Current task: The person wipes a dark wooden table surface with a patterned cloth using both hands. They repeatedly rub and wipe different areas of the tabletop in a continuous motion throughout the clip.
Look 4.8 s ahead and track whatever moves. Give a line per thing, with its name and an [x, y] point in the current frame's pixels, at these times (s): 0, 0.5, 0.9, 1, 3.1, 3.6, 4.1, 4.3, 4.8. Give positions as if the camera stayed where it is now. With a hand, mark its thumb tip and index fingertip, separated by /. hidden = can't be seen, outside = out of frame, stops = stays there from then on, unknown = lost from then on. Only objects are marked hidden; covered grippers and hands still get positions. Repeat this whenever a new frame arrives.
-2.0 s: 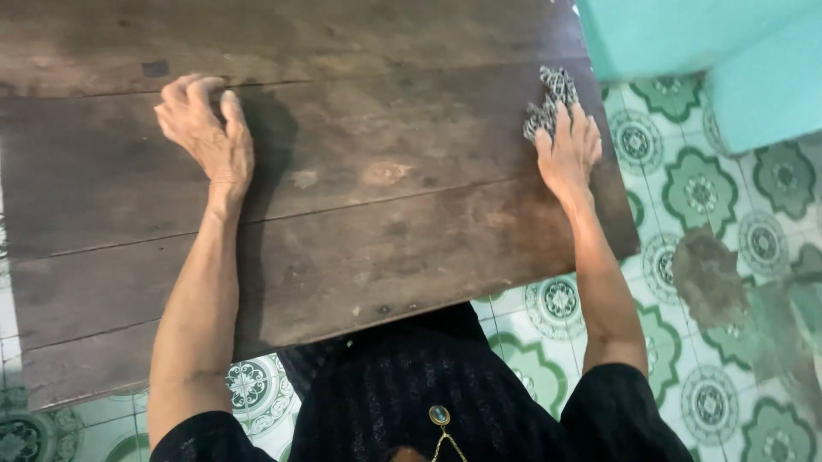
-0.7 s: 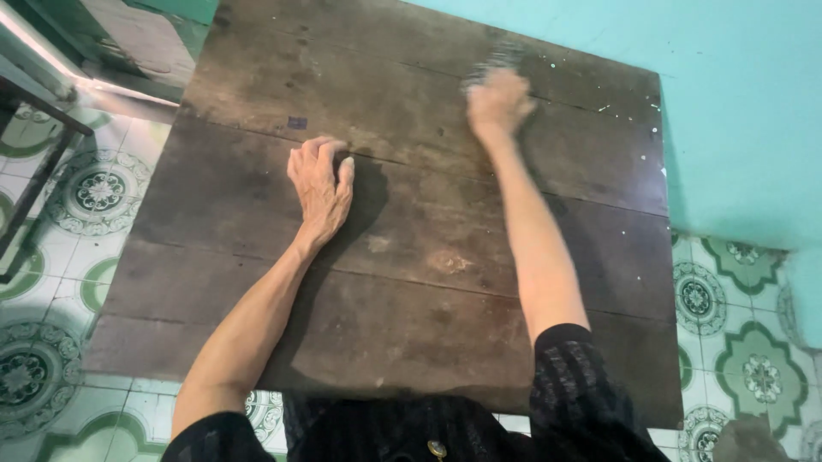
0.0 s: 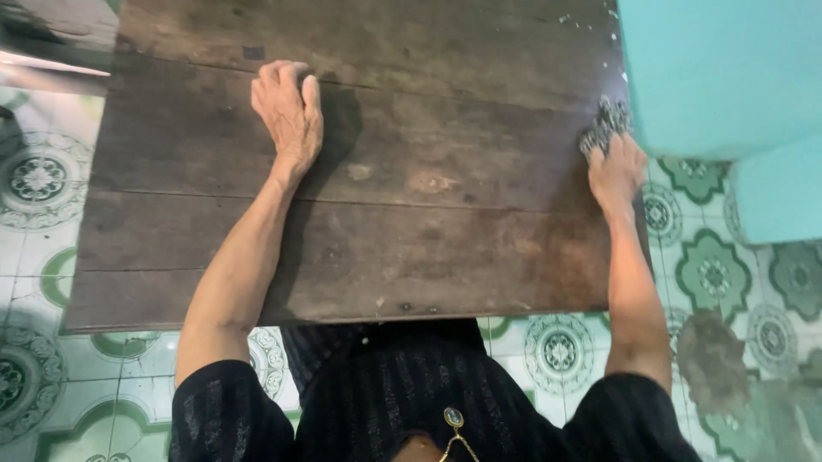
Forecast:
black-and-white patterned cloth: [606, 128] [473, 241] [568, 98] [580, 100] [305, 287] [418, 54] [239, 342] [254, 277] [182, 89]
left hand: [314, 78]/[307, 65] [322, 90]/[314, 75] [323, 92]/[316, 80] [323, 91]/[317, 80] [328, 90]/[313, 70] [312, 73]/[317, 73] [93, 119]/[68, 99] [108, 135]/[93, 128] [116, 135]/[108, 144]
right hand: [595, 150]/[613, 134] [478, 282]/[477, 245] [555, 119]/[572, 103] [554, 107]/[578, 88] [336, 311]/[301, 292] [406, 76]/[408, 49] [296, 356]/[246, 346] [298, 284]/[262, 271] [222, 124]/[186, 88]

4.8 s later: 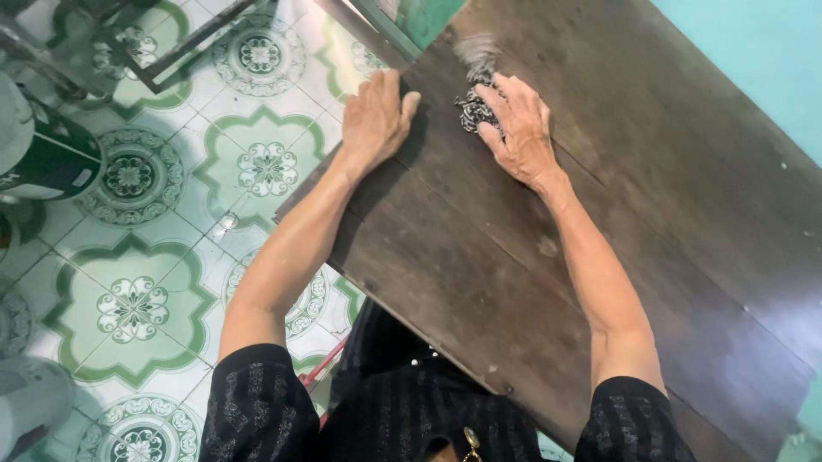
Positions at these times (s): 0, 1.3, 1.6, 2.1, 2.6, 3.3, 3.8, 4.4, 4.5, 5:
black-and-white patterned cloth: [478, 87] [443, 139] [567, 94] [439, 223] [463, 210] [477, 80] [509, 60] [337, 163] [326, 173] [418, 242]
left hand: [411, 89]/[395, 89] [510, 208]/[517, 147] [577, 161]/[573, 117] [443, 175]/[432, 134] [510, 297]/[529, 247] [531, 117]/[528, 85] [516, 83]/[520, 40] [333, 179]/[334, 139] [321, 188]/[313, 152] [428, 267]/[435, 254]
right hand: [482, 128]/[481, 89] [474, 200]/[478, 157] [546, 131]/[567, 102] [438, 245]/[428, 204] [569, 217]/[569, 202] [575, 229]/[577, 213] [580, 229]/[580, 214] [564, 221]/[567, 209] [576, 226]/[575, 209] [578, 224]/[576, 208]

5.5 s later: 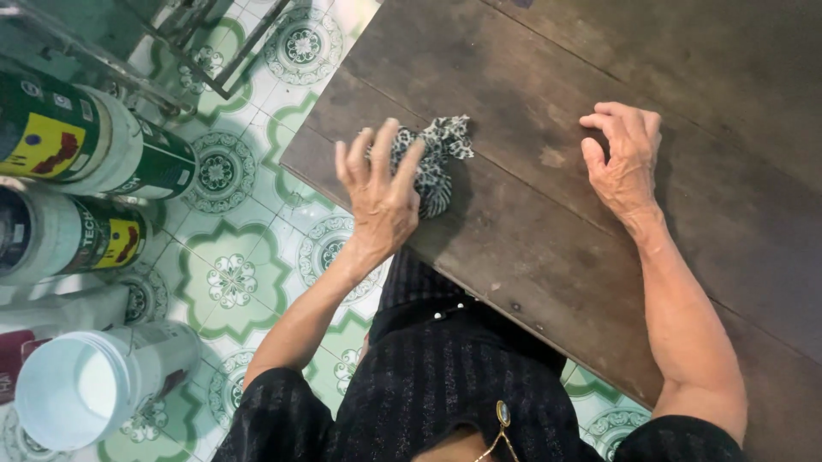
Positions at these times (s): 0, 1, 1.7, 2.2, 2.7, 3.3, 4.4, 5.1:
black-and-white patterned cloth: [426, 160] [387, 125] [426, 46] outside outside outside [476, 49] outside
left hand: [400, 169]/[419, 141] [434, 158]/[429, 118] [470, 67]/[455, 23] [546, 5]/outside outside outside [448, 11]/outside [461, 18]/outside
right hand: [583, 135]/[583, 121] [580, 138]/[579, 122] [590, 147]/[588, 126] [590, 149]/[589, 128] [588, 147]/[590, 122] [592, 153]/[592, 129] [452, 90]/[446, 63] outside

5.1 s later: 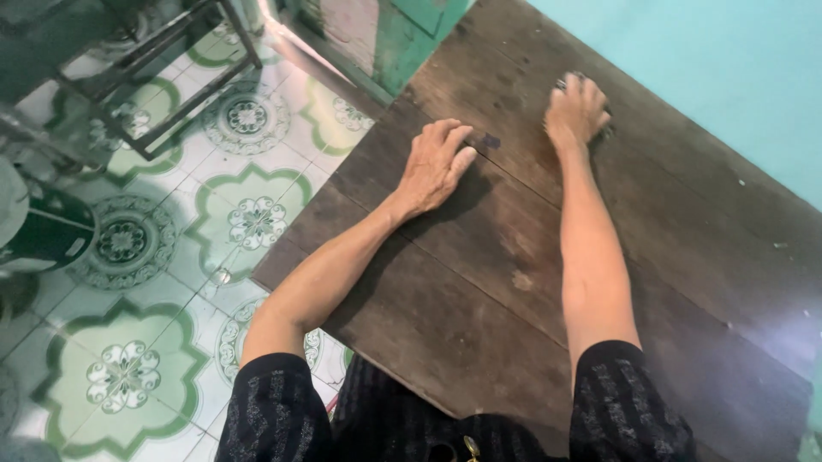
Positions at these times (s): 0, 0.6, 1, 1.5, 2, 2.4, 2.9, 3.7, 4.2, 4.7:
black-and-white patterned cloth: [581, 103] [569, 156] [787, 324] [540, 137] [742, 222] [800, 311] [566, 240] [562, 135] [752, 293] [555, 249]
left hand: [471, 152]/[470, 130] [474, 158]/[472, 133] [487, 163]/[483, 142] [474, 175]/[481, 142] [476, 170]/[470, 131] stops
right hand: [561, 91]/[568, 78] [560, 169]/[562, 141] [771, 298]/[793, 306] [511, 147]/[521, 121] [719, 222]/[736, 204] [782, 297]/[803, 297] [543, 255]/[546, 234] [538, 139]/[555, 116] [731, 279]/[759, 278] [536, 279]/[541, 239]

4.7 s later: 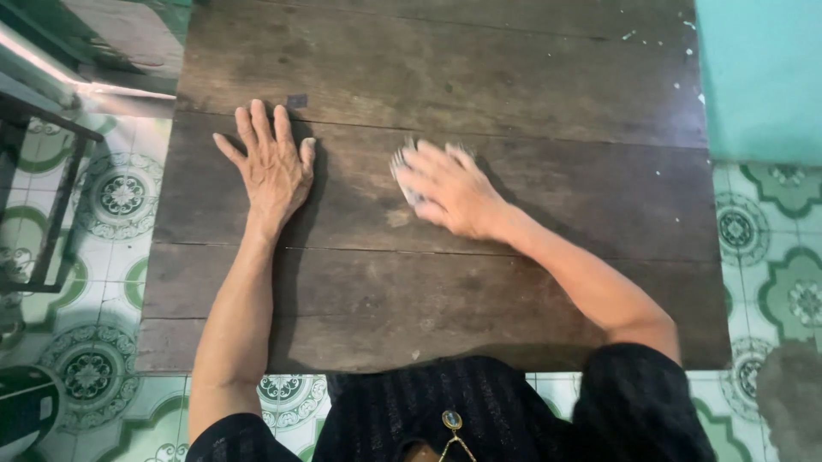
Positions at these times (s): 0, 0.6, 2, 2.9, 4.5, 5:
black-and-white patterned cloth: [415, 172] [550, 90] [674, 163] [690, 226] [571, 240] [430, 156]
right hand: [415, 210]/[396, 171] [524, 105]/[540, 77] [657, 179]/[667, 155] [662, 234]/[697, 214] [551, 270]/[557, 235] [434, 187]/[421, 157]

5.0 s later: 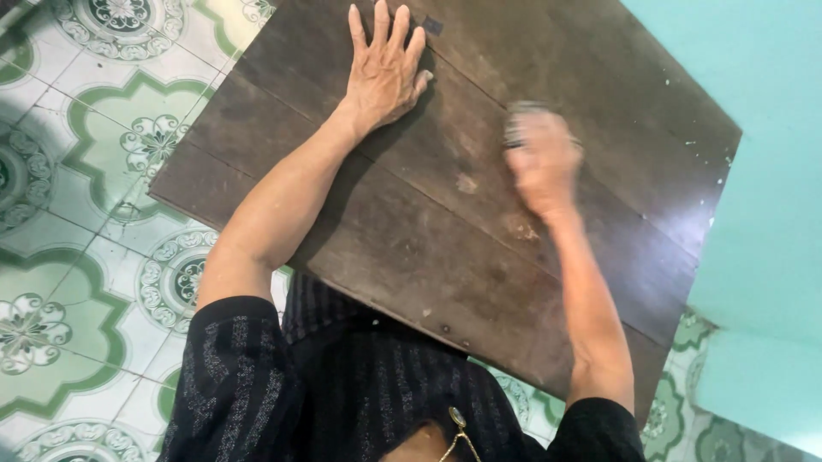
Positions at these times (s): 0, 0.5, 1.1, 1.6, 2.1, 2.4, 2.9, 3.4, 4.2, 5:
black-and-white patterned cloth: [530, 124] [416, 165] [494, 68] [451, 27] [477, 27] outside outside outside [383, 0] outside
left hand: [426, 71]/[415, 28] [469, 111]/[469, 76] [461, 92]/[460, 43] [446, 57]/outside [493, 101]/[505, 52] outside [481, 38]/outside [397, 16]/outside [425, 86]/[430, 42] outside
right hand: [514, 155]/[522, 121] [416, 193]/[402, 160] [478, 100]/[489, 63] [416, 53]/[415, 5] [515, 12]/[500, 5] [497, 18]/outside [497, 28]/outside [488, 30]/outside [493, 30]/outside [496, 31]/outside

